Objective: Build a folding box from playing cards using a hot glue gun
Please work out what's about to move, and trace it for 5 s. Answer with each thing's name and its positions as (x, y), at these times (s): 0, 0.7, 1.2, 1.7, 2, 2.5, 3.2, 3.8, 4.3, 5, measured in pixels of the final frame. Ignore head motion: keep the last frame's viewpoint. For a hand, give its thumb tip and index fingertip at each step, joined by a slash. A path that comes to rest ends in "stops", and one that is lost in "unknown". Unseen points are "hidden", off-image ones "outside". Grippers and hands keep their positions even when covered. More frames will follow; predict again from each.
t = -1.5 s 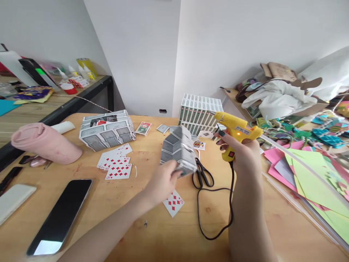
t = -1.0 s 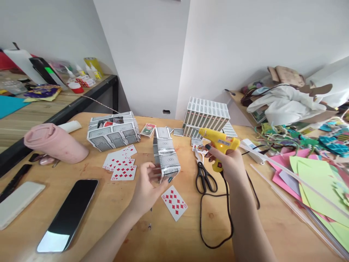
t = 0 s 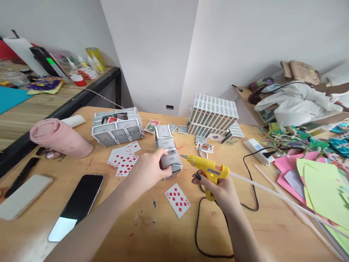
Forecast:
yellow hot glue gun: (209, 170) (204, 177) (201, 175) (201, 177) (200, 178) (200, 174) (201, 174) (203, 176) (204, 178) (227, 170)
right hand: (198, 176)/(198, 175) (195, 184)/(195, 185) (193, 183)/(192, 179) (195, 184)/(196, 184) (195, 185)/(197, 185) (194, 183)/(193, 180) (197, 182)/(197, 179) (198, 181)/(206, 186) (201, 183)/(209, 187) (216, 173)/(216, 179)

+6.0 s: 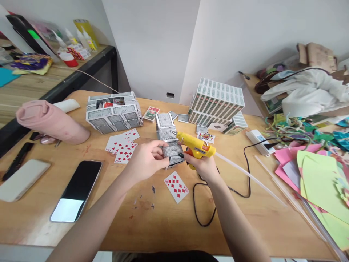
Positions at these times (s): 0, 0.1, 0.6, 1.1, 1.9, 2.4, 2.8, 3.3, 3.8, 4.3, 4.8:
yellow hot glue gun: (196, 146) (195, 146) (194, 149) (193, 150) (194, 150) (217, 160) (210, 177) (205, 180) (200, 184) (200, 184) (204, 176)
left hand: (168, 160)/(169, 148) (168, 161)/(169, 149) (168, 161)/(170, 148) (168, 162)/(170, 149) (171, 161)/(170, 148) (171, 162)/(170, 149) (175, 163)/(173, 150) (176, 163)/(173, 152) (176, 163)/(173, 151) (175, 160)/(173, 149) (174, 160)/(171, 148)
right hand: (182, 154)/(187, 154) (181, 155)/(186, 153) (180, 157)/(186, 155) (178, 158)/(181, 146) (179, 157)/(185, 154) (201, 167)/(201, 165) (199, 186)/(204, 181) (196, 186)/(206, 188) (200, 184)/(200, 185) (196, 186)/(200, 185) (195, 182)/(207, 184)

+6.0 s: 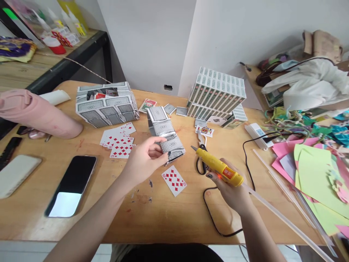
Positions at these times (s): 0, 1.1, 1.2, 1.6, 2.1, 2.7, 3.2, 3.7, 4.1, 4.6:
yellow hot glue gun: (220, 167) (224, 164) (224, 163) (215, 165) (194, 156) (191, 149) (189, 151) (187, 152) (187, 154) hidden
narrow folded playing-card box section: (165, 134) (162, 129) (162, 131) (170, 136) (175, 142) stops
left hand: (169, 155)/(167, 142) (158, 151)/(151, 137) (152, 149)/(151, 140) (145, 143)/(148, 144) (144, 134)/(153, 138) (145, 135)/(153, 138) stops
right hand: (206, 172)/(210, 172) (214, 167)/(209, 169) (215, 166)/(210, 168) (205, 169)/(201, 171) (185, 161)/(185, 165) (184, 154)/(184, 164) (182, 155)/(182, 163) (179, 155)/(178, 163) (179, 157)/(178, 159) unknown

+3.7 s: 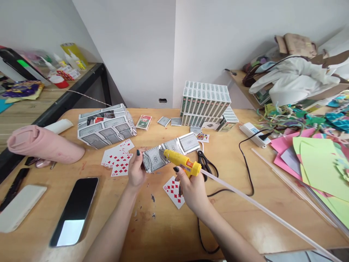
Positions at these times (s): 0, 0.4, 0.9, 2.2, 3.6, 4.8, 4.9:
yellow hot glue gun: (183, 162) (182, 164) hidden (188, 149) (185, 148) (185, 152) (184, 155)
left hand: (141, 152)/(149, 151) (140, 152)/(149, 151) (141, 153)/(150, 151) (141, 153)/(146, 158) (142, 153)/(149, 154) (140, 154)/(153, 151) unknown

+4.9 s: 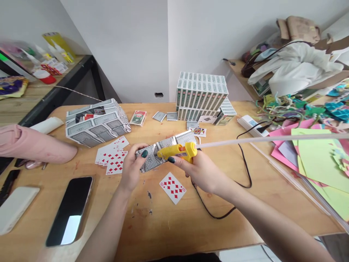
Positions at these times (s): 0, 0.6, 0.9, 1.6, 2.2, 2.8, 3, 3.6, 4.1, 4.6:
yellow hot glue gun: (178, 151) (178, 159) (179, 160) (182, 162) (230, 156) (227, 154) (231, 151) (221, 155) (200, 152) (208, 147)
narrow folded playing-card box section: (166, 150) (167, 153) (167, 153) (168, 155) (168, 151) (168, 151) (167, 150) (164, 147) (163, 143) (160, 138)
right hand: (171, 158)/(169, 158) (171, 166)/(166, 162) (173, 168)/(171, 170) (176, 170)/(175, 176) (219, 161)/(213, 163) (220, 156)/(226, 158) (222, 154)/(224, 159) (215, 156)/(211, 161) (192, 157)/(190, 163) (193, 149)/(195, 149)

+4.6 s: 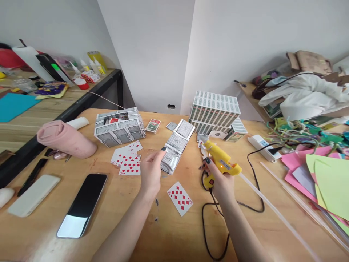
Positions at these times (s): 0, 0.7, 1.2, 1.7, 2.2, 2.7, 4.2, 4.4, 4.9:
yellow hot glue gun: (221, 159) (207, 137) (212, 138) (212, 138) (211, 138) (202, 139) (190, 142) (189, 143) (202, 142)
narrow folded playing-card box section: (176, 146) (180, 126) (180, 124) (178, 134) (177, 150) (173, 154) stops
left hand: (166, 151)/(167, 157) (170, 135)/(174, 137) (171, 136)/(174, 138) (174, 139)/(176, 129) (174, 144)/(166, 128) (170, 157)/(171, 136) (166, 153)/(167, 151) (166, 154)/(169, 149) (169, 155)/(170, 146)
right hand: (207, 159)/(207, 161) (191, 144)/(197, 136) (188, 144)/(199, 134) (190, 145)/(198, 135) (197, 139)/(199, 137) (189, 144)/(191, 140) (181, 149)/(178, 144) (181, 150)/(178, 144) (188, 148)/(189, 147)

